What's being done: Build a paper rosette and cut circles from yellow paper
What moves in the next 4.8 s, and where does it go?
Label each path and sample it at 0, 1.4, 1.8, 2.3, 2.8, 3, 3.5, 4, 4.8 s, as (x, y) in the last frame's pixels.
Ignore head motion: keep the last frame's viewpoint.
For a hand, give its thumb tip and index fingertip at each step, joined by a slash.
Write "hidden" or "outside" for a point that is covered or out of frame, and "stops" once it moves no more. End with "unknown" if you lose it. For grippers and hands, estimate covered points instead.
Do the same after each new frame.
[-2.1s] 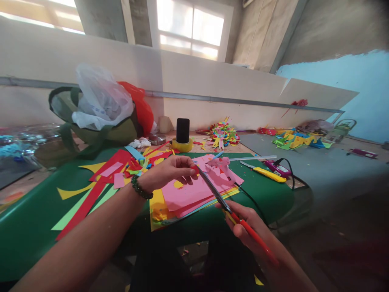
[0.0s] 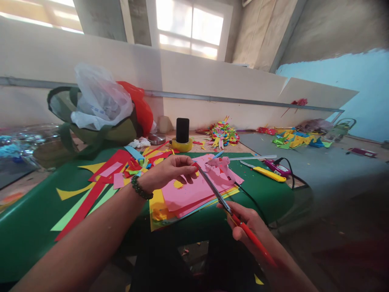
left hand: (201, 168)/(193, 173) (202, 170)/(193, 174) (201, 170)/(193, 173) (201, 173)/(193, 175) (200, 174)/(192, 173) (200, 172)/(193, 172) (202, 174)/(193, 174) (202, 173)/(194, 174) (201, 178)/(194, 178)
right hand: (237, 234)/(217, 216) (230, 233)/(214, 215) (231, 233)/(215, 214) (229, 235)/(215, 213) (230, 234)/(215, 213) (230, 235)/(216, 215) (227, 238)/(216, 215) (230, 236)/(215, 215) (230, 243)/(220, 221)

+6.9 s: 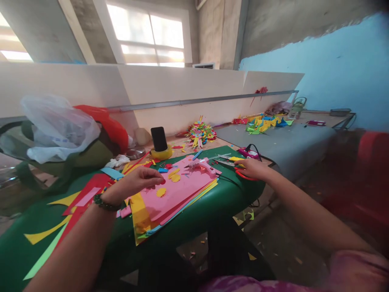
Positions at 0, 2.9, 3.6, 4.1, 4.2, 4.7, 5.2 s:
scissors with red and yellow handles: (234, 165) (214, 171) stops
pink hot glue gun: (201, 165) (175, 183) (175, 183) (202, 155) (212, 149) (211, 156) (205, 159)
small red paper circle: (164, 180) hidden hidden hidden hidden (156, 197) (152, 198)
right hand: (239, 171)/(235, 166) (171, 192)/(186, 195) (171, 190)/(188, 194) (196, 160)/(208, 171) (206, 153)/(216, 163) (206, 157)/(215, 164) (181, 177)/(186, 180)

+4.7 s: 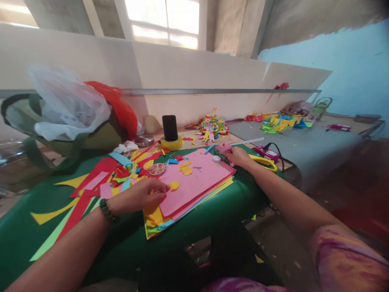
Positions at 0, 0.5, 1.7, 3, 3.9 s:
left hand: (168, 195)/(165, 201) (167, 188)/(166, 192) (165, 189)/(169, 190) (165, 192)/(170, 197) (166, 193)/(169, 198)
right hand: (220, 151)/(228, 160) (197, 170)/(202, 173) (176, 183)/(175, 178) (179, 181)/(172, 189) (181, 183)/(172, 191)

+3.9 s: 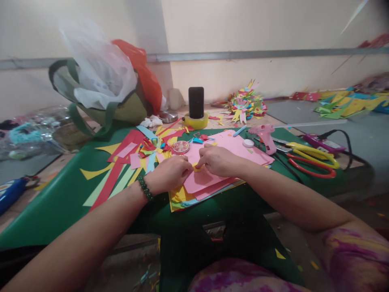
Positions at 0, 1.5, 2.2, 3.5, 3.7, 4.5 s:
pink hot glue gun: (264, 135) (264, 135) (264, 135) (265, 131) (260, 133) (239, 129)
multicolored paper rosette: (153, 149) (152, 147) hidden (199, 109) (202, 116) (209, 112)
left hand: (189, 170)/(191, 176) (150, 150)/(143, 151) unknown
right hand: (205, 163)/(195, 169) (209, 132)/(209, 135) (217, 120)/(215, 123) (259, 137)/(268, 144) (255, 137)/(264, 143) (230, 139)/(222, 130)

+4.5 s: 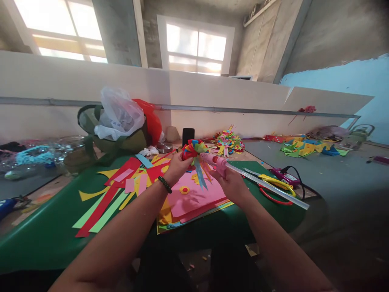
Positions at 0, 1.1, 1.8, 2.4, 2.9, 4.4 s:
pink hot glue gun: (216, 163) (218, 162) (216, 164) (216, 166) (246, 148) (243, 166)
multicolored paper rosette: (195, 151) (196, 152) (196, 153) (195, 153) (177, 144) (168, 141)
yellow paper circle: (184, 190) (184, 190) (184, 190) (184, 190) (184, 190) (193, 179)
small red paper circle: (184, 190) (184, 190) (184, 190) (184, 190) (184, 190) (193, 179)
left hand: (197, 159)/(193, 157) (200, 161)/(196, 158) (200, 162)/(197, 158) (197, 160)/(194, 158) (176, 148)/(173, 147) (166, 145)/(165, 144)
right hand: (209, 170)/(205, 163) (211, 169)/(207, 163) (210, 173)/(208, 174) (210, 173)/(208, 175) (242, 153)/(245, 160) (195, 181)/(192, 174)

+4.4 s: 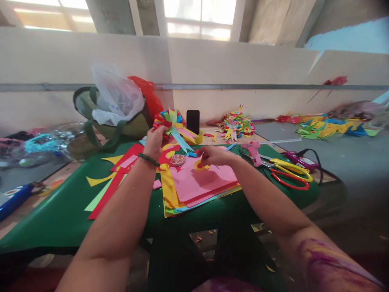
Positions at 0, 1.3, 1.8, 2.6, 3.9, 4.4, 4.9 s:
multicolored paper rosette: (170, 123) (192, 139) (196, 140) (199, 141) stops
yellow paper circle: (198, 164) (215, 140) (210, 140) (203, 146) stops
left hand: (168, 128)/(166, 127) (189, 144)/(188, 142) (193, 145)/(192, 143) (197, 150)/(198, 147) (197, 152)/(198, 148) (198, 152)/(198, 149) (199, 149)/(197, 146)
right hand: (200, 166)/(198, 159) (211, 141)/(215, 135) (207, 142)/(211, 136) (204, 145)/(201, 130) (203, 145)/(201, 131) (204, 144)/(200, 131) (202, 142)/(207, 127)

